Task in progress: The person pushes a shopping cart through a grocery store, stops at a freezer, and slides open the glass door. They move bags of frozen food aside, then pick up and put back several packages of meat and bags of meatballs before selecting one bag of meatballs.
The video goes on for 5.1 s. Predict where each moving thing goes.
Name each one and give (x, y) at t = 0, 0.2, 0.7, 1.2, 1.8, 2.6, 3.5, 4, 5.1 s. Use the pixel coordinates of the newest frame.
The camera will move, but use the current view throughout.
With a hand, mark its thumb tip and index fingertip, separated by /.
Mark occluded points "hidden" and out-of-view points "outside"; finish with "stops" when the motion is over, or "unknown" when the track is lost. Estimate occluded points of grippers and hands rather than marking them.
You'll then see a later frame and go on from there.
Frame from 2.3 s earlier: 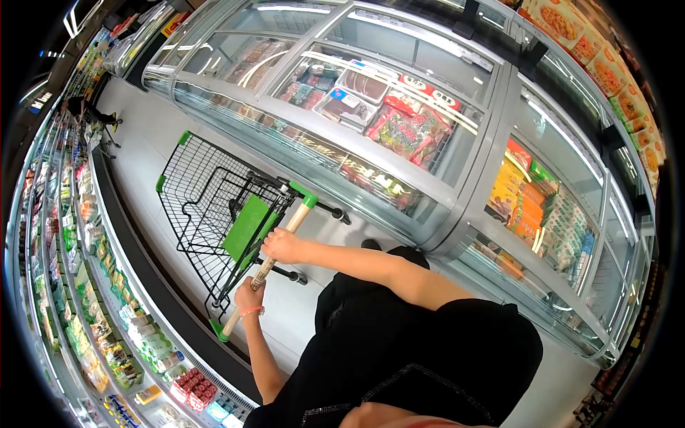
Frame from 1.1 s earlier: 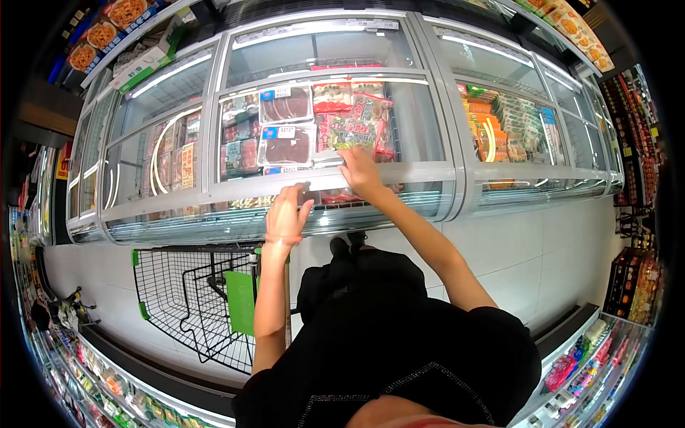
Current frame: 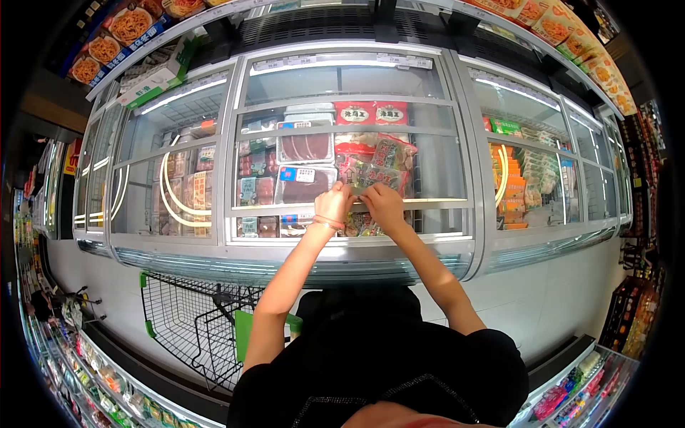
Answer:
sliding glass freezer door: (347, 158) (349, 132) (350, 106) (350, 97) (347, 132) stops
clear tray of red meat with blue label: (305, 144) (305, 144) (305, 144) (305, 144) (305, 144) (306, 185) stops
red-edged bag of meatballs: (383, 164) (383, 164) (383, 164) (383, 164) (383, 164) (369, 176) stops
left hand: (353, 198)/(347, 196) (354, 173)/(348, 171) (353, 128)/(346, 126) (351, 111)/(345, 110) (335, 152)/(331, 134) (278, 191)/(274, 189) (274, 196)/(274, 196) (277, 199)/(277, 197) (279, 201)/(276, 196)
right hand: (364, 197)/(368, 195) (364, 172)/(367, 171) (362, 127)/(365, 124) (360, 109)/(366, 110) (383, 136)/(385, 135) (395, 186)/(398, 187) (333, 197)/(336, 200) (333, 192)/(335, 194) (332, 193)/(333, 193)

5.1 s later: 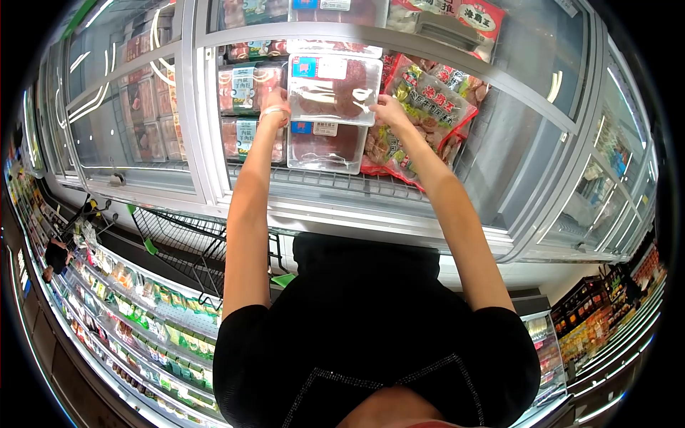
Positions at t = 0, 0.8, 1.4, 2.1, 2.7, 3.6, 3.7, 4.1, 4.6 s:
left hand: (288, 101)/(284, 92) (271, 135)/(272, 131) (295, 32)/(294, 27) (284, 101)/(283, 94) (299, 52)/(293, 50) (336, 54)/(329, 44) (348, 66)/(343, 53) (362, 111)/(362, 94) (285, 41)/(281, 34)
right hand: (368, 106)/(369, 103) (361, 154)/(363, 154) (378, 43)/(379, 39) (375, 111)/(379, 105) (369, 57)/(372, 49) (429, 75)/(432, 74) (449, 87)/(453, 84) (429, 103)/(428, 93) (485, 28)/(491, 15)

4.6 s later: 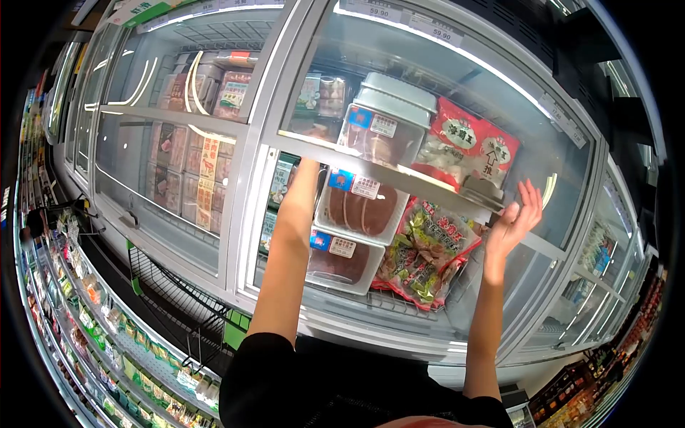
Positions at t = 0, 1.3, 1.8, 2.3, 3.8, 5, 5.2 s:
left hand: (323, 142)/(321, 133) (310, 95)/(302, 92) (323, 110)/(309, 106) (313, 191)/(299, 183) (316, 172)/(303, 152) (401, 256)/(400, 244) (419, 231)/(421, 221)
right hand: (515, 200)/(520, 184) (512, 205)/(515, 184) (515, 206)/(515, 184) (510, 202)/(511, 187) (503, 199)/(512, 187) (459, 345)/(464, 340) (471, 316)/(475, 307)

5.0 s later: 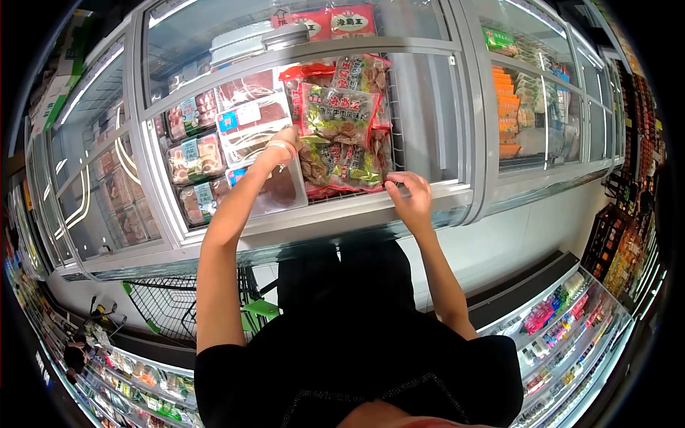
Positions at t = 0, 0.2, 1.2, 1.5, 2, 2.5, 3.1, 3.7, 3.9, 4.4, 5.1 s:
red-edged bag of meatballs: (338, 113) (341, 114) (340, 111) (332, 102) (247, 158) (252, 151) (244, 153) stops
red-edged bag of meatballs: (361, 75) (361, 75) (361, 75) (361, 75) (361, 75) (359, 97) (358, 99) (349, 123) (353, 124) (368, 126) (362, 120)
left hand: (301, 145)/(296, 137) (308, 117)/(306, 109) (293, 86)/(296, 82) (270, 99)/(271, 96) (195, 150)/(194, 149) (242, 120)/(240, 118) (311, 93)/(309, 90) (308, 58)/(311, 58) (314, 84)/(314, 83) (324, 122)/(322, 114) (326, 135)/(325, 137)
right hand: (390, 182)/(395, 176) (389, 150)/(392, 141) (385, 107)/(385, 106) (390, 106)/(389, 104) (286, 127)/(287, 129) (359, 45)/(367, 38) (360, 49)/(363, 45) (371, 117)/(374, 116) (380, 125)/(382, 124) (406, 123)/(407, 122) (437, 181)/(441, 173)

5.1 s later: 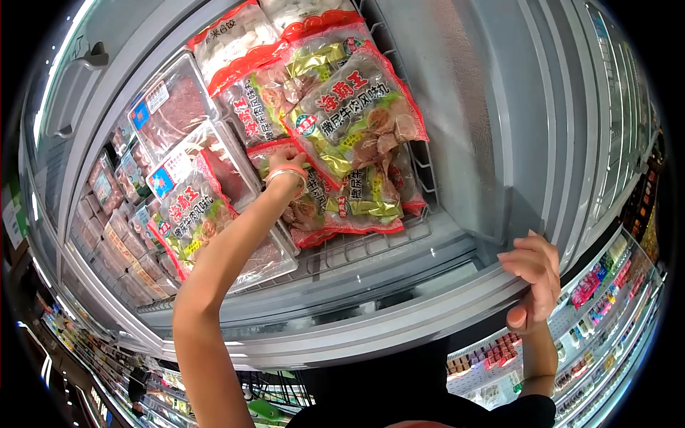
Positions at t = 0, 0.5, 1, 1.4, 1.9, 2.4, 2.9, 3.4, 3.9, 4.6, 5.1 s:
red-edged bag of meatballs: (354, 116) (319, 145) (288, 150) (302, 144) (250, 216) (185, 247) (206, 226) (182, 236) stops
red-edged bag of meatballs: (367, 198) (367, 198) (367, 198) (367, 198) (367, 198) (367, 198) (367, 198) (349, 191) (350, 189) (271, 218) (228, 134)
left hand: (303, 154)/(302, 157) (269, 174)/(272, 176) (248, 194)/(251, 197) (252, 187)/(251, 188) (230, 241)/(232, 237) (149, 279)/(151, 279) (173, 268)/(170, 271) (197, 263)/(193, 253) (278, 257)/(278, 251) (283, 278)/(278, 270) (279, 287)/(275, 279)
right hand: (502, 323)/(511, 264) (499, 310)/(511, 269) (364, 118)/(368, 112) (349, 130)/(352, 131) (325, 157)/(329, 160) (246, 229)/(239, 224) (357, 154)/(355, 152) (392, 162)/(392, 158) (395, 232)/(397, 231) (398, 209)/(386, 202) (336, 148)/(323, 145)

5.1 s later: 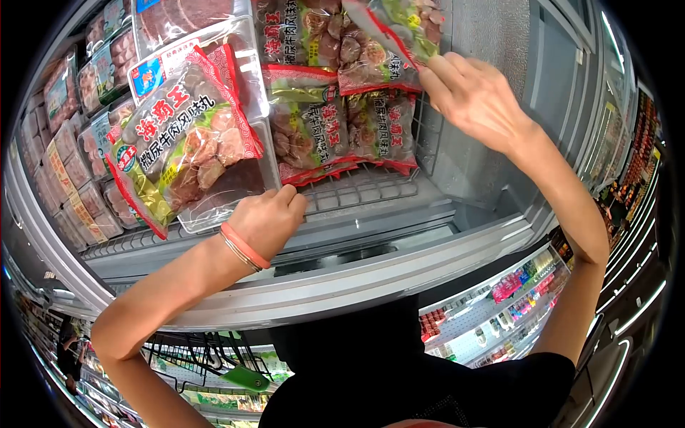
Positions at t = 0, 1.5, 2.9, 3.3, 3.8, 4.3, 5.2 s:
red-edged bag of meatballs: (394, 25) (364, 49) (364, 49) (364, 49) (364, 49) (364, 49) (369, 38)
left hand: (294, 220)/(293, 210) (271, 212)/(266, 199) (268, 215)/(266, 203) (266, 214)/(264, 203) (269, 212)/(265, 200) (273, 208)/(271, 194) (321, 82)/(313, 85)
right hand: (440, 88)/(437, 81) (355, 164)/(355, 160) (337, 171)/(334, 166) (357, 158)/(359, 161) (352, 154)/(353, 158) (357, 160)/(356, 166) outside

